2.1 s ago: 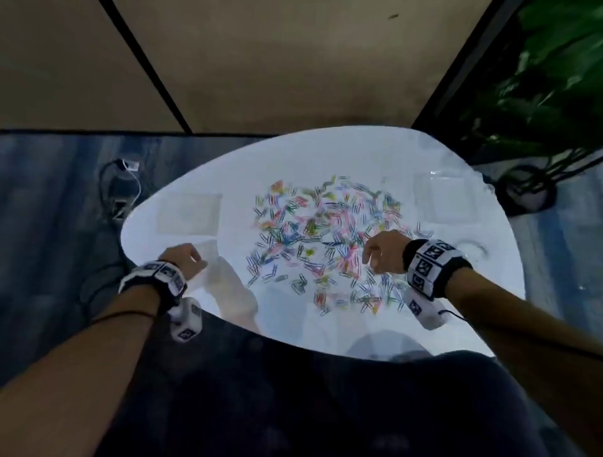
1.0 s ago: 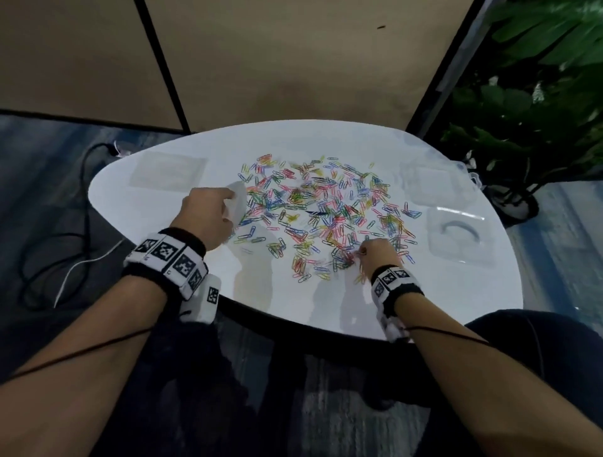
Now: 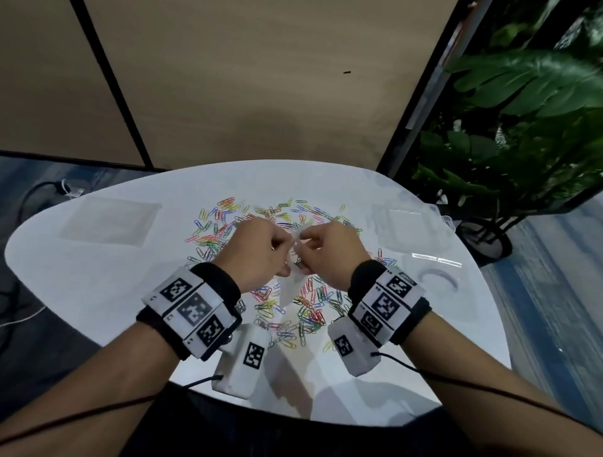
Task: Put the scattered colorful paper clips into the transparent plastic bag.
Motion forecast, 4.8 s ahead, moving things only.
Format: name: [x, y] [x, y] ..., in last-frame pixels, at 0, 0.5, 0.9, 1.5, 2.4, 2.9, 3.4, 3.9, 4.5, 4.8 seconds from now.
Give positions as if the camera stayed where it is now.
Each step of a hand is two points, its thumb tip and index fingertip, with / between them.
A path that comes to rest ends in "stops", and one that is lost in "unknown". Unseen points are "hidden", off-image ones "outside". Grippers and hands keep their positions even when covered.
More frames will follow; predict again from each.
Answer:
transparent plastic bag: [293, 275] [269, 242] [249, 255] [248, 257] [271, 289] [276, 270] [246, 272] [244, 270] [264, 292] [277, 294]
left hand: [286, 239]/[293, 250] [248, 226]/[257, 236] [233, 237]/[241, 248] [231, 241]/[235, 255] [270, 246]/[280, 256] [253, 245]/[258, 253] [225, 246]/[229, 264] [228, 247]/[236, 258] [259, 253]/[265, 270] [268, 250]/[276, 266]
right hand: [300, 245]/[296, 247] [345, 266]/[337, 257] [360, 330]/[340, 289] [343, 282]/[342, 279] [289, 258]/[276, 256] [327, 272]/[320, 263] [323, 342]/[340, 309] [323, 305]/[320, 305] [278, 256]/[274, 257] [284, 261]/[278, 255]

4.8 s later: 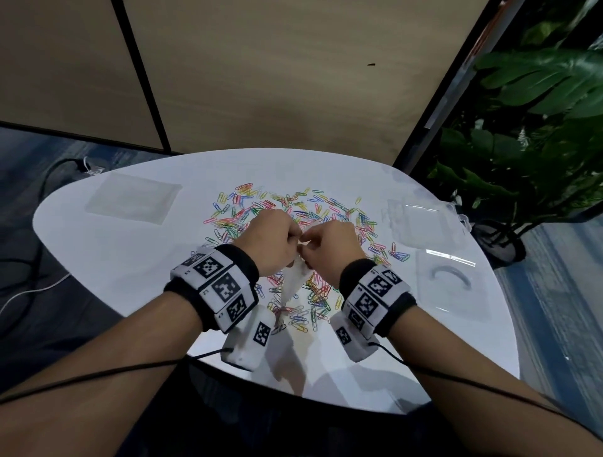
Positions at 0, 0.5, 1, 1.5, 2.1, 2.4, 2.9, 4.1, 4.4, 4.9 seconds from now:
transparent plastic bag: [295, 276] [285, 252] [270, 244] [273, 247] [291, 264] [293, 276] [282, 256] [208, 262] [236, 266] [232, 289]
left hand: [290, 233]/[296, 248] [269, 225]/[275, 242] [251, 222]/[255, 241] [257, 227]/[263, 242] [284, 230]/[291, 246] [294, 232]/[303, 240] [262, 223]/[269, 236] [195, 236]/[209, 241] [224, 241]/[233, 254] [235, 249]/[251, 256]
right hand: [303, 245]/[297, 239] [329, 272]/[331, 252] [317, 309]/[308, 278] [325, 278]/[324, 275] [299, 246]/[295, 239] [303, 246]/[294, 243] [310, 240]/[297, 236] [300, 272]/[301, 274] [259, 246]/[254, 243] [255, 271]/[243, 277]

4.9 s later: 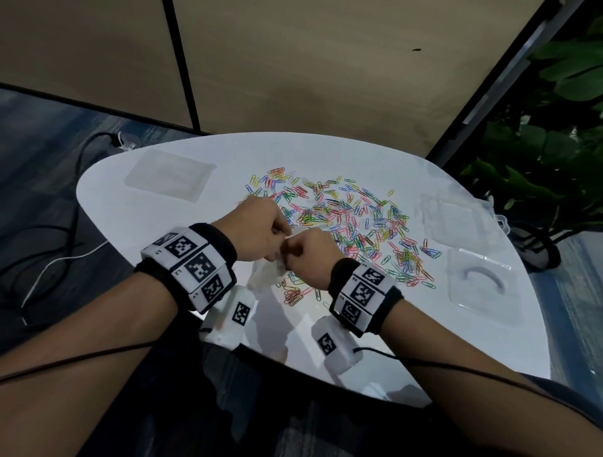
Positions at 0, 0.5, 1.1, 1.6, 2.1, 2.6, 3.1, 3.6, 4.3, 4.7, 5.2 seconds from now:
transparent plastic bag: [269, 271] [250, 245] [225, 243] [239, 242] [249, 263] [245, 267] [238, 237] [242, 238] [257, 246] [245, 246] [203, 225]
left hand: [276, 232]/[289, 240] [233, 211]/[247, 219] [210, 215]/[219, 226] [226, 219]/[233, 231] [247, 229]/[256, 245] [240, 231]/[255, 238] [217, 213]/[236, 211] [227, 215]/[242, 218] [249, 215]/[263, 220] [230, 211]/[251, 212] [186, 210]/[203, 199]
right hand: [292, 255]/[279, 260] [310, 323]/[324, 293] [294, 294]/[284, 289] [309, 252]/[309, 250] [262, 240]/[255, 234] [270, 244]/[250, 252] [271, 308]/[248, 287] [296, 286]/[285, 278] [275, 222]/[273, 216] [268, 219]/[247, 215] [233, 288]/[245, 250]

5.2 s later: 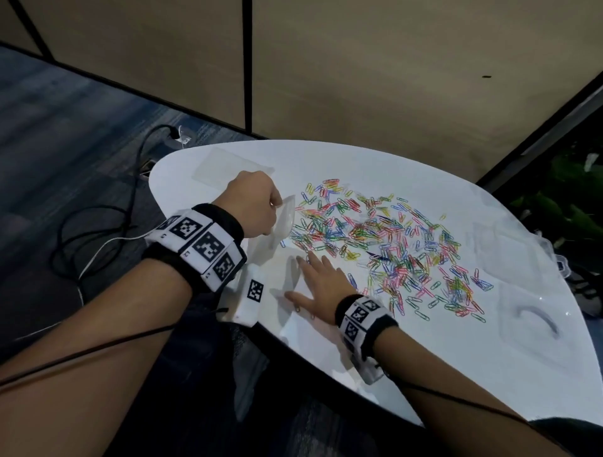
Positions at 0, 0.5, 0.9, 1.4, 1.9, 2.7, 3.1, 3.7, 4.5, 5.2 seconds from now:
transparent plastic bag: [275, 229] [285, 235] [290, 240] [307, 250] [310, 269] [309, 246] [308, 245] [321, 246] [349, 266] [342, 272]
left hand: [264, 213]/[278, 204] [270, 209]/[283, 210] [278, 223]/[289, 221] [300, 221]/[310, 229] [312, 234]/[323, 244] [295, 223]/[309, 216] [293, 226]/[307, 216] [310, 229]/[322, 222] [342, 239]/[356, 247] [342, 243]/[352, 241]
right hand: [288, 292]/[299, 256] [349, 316]/[336, 282] [356, 300]/[352, 297] [369, 233]/[368, 224] [321, 245]/[319, 238] [330, 283]/[309, 283] [358, 318]/[338, 279] [388, 274]/[382, 270] [348, 250]/[347, 241] [359, 250]/[341, 254]

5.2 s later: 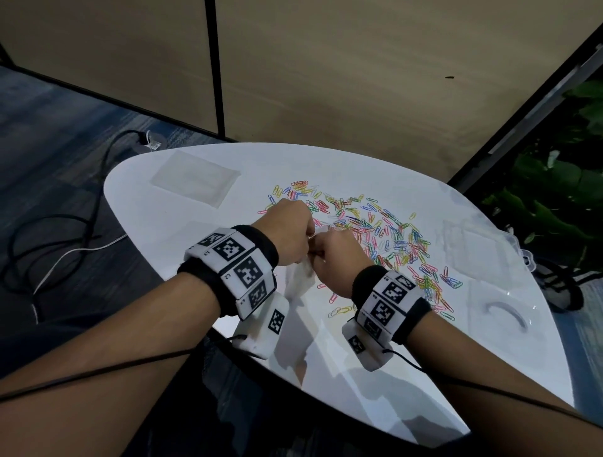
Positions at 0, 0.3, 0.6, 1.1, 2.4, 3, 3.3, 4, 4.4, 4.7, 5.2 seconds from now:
transparent plastic bag: [301, 275] [299, 267] [299, 253] [309, 258] [327, 253] [332, 252] [334, 254] [327, 275] [333, 252] stops
left hand: [298, 245]/[310, 243] [296, 238]/[308, 238] [284, 231]/[294, 234] [295, 236]/[312, 238] [311, 239]/[318, 242] [320, 241]/[330, 232] [321, 238]/[330, 233] [329, 248]/[340, 242] [316, 233]/[329, 240] [323, 233]/[327, 227] [321, 231]/[326, 227]
right hand: [319, 251]/[301, 256] [320, 248]/[313, 243] [333, 306]/[323, 280] [355, 288]/[352, 292] [376, 334]/[336, 302] [378, 284]/[370, 284] [378, 237]/[374, 231] [343, 256]/[328, 254] [371, 261]/[355, 257] [372, 337]/[360, 307] [387, 303]/[374, 286]

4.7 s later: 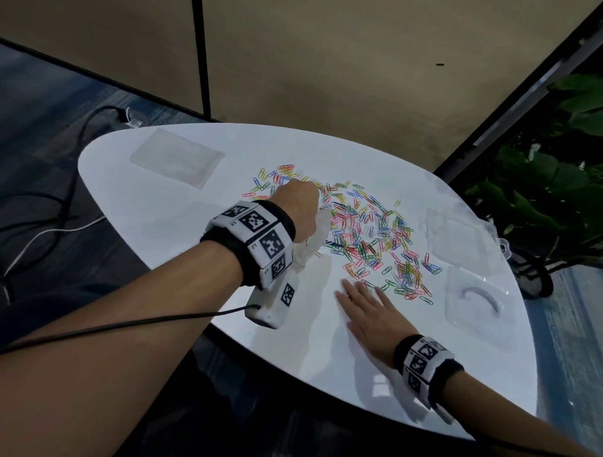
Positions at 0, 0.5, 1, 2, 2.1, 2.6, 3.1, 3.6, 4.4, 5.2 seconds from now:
transparent plastic bag: [316, 237] [315, 235] [320, 239] [317, 241] [317, 238] [313, 239] [313, 238] [316, 258] [315, 261] [321, 241]
left hand: [306, 215]/[311, 210] [304, 213]/[310, 210] [310, 220]/[315, 216] [307, 220]/[314, 219] [303, 219]/[311, 215] [302, 220]/[306, 219] [302, 219]/[307, 221] [319, 227]/[322, 232] [320, 228]/[327, 234] [303, 218]/[308, 231]
right hand: [353, 319]/[342, 291] [368, 288]/[357, 271] [376, 236]/[375, 231] [365, 234]/[339, 236] [360, 261]/[341, 253] [366, 280]/[347, 251] [376, 261]/[376, 256] [334, 242]/[331, 235] [328, 248]/[317, 244] [366, 228]/[353, 226]

